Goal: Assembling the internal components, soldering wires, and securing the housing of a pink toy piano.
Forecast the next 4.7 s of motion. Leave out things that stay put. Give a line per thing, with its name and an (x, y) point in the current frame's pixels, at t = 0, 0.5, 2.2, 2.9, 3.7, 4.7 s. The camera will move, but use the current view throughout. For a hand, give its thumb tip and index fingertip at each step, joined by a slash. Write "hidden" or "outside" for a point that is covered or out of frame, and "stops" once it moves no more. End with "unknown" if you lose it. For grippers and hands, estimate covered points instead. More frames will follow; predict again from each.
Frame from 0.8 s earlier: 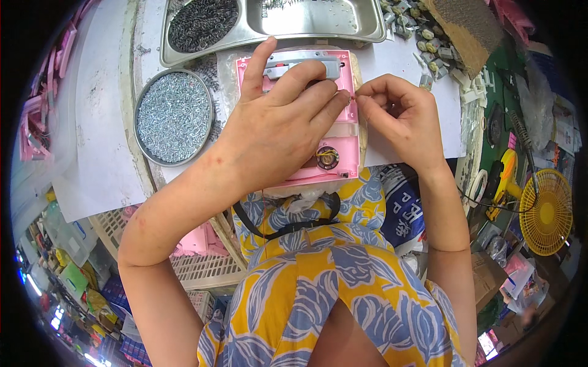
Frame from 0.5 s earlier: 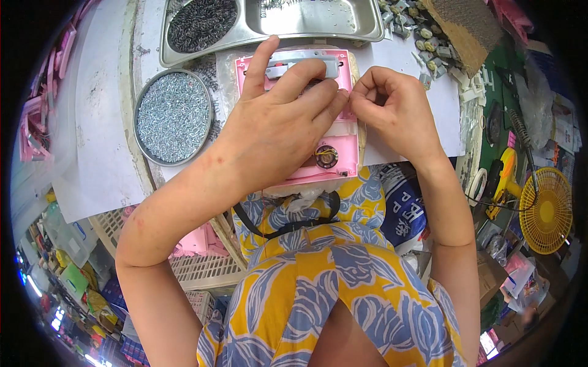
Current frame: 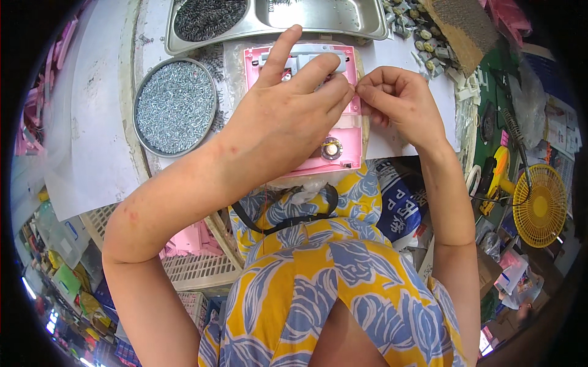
left hand: (316, 119)/(340, 90) (316, 120)/(339, 91) (287, 164)/(298, 138) (283, 167)/(308, 145) (294, 147)/(315, 130) (293, 156)/(310, 100)
right hand: (358, 90)/(355, 92) (357, 92)/(353, 90) (353, 133)/(351, 113) (336, 162)/(337, 144) (346, 165)/(345, 146) (343, 129)/(342, 100)

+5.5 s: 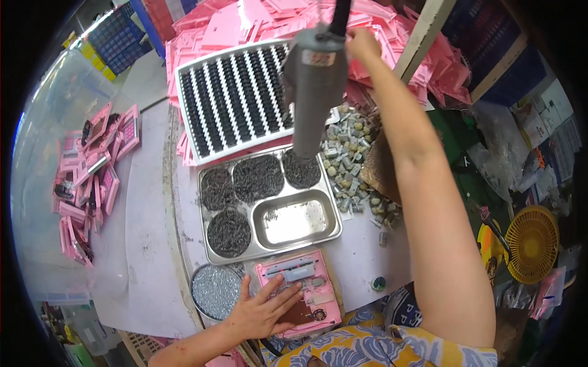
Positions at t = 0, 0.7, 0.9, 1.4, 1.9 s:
pink plastic housing cover: hidden (431, 106) (350, 252) (299, 287) (298, 287)
left hand: (291, 324)/(297, 291) (292, 315)/(297, 280) (296, 323)/(274, 281) (288, 305)/(262, 272) (281, 315)/(266, 293)
right hand: (340, 45)/(347, 32) (445, 107)/(438, 96) (388, 261)/(393, 222) (330, 307)/(332, 271) (330, 308)/(320, 274)

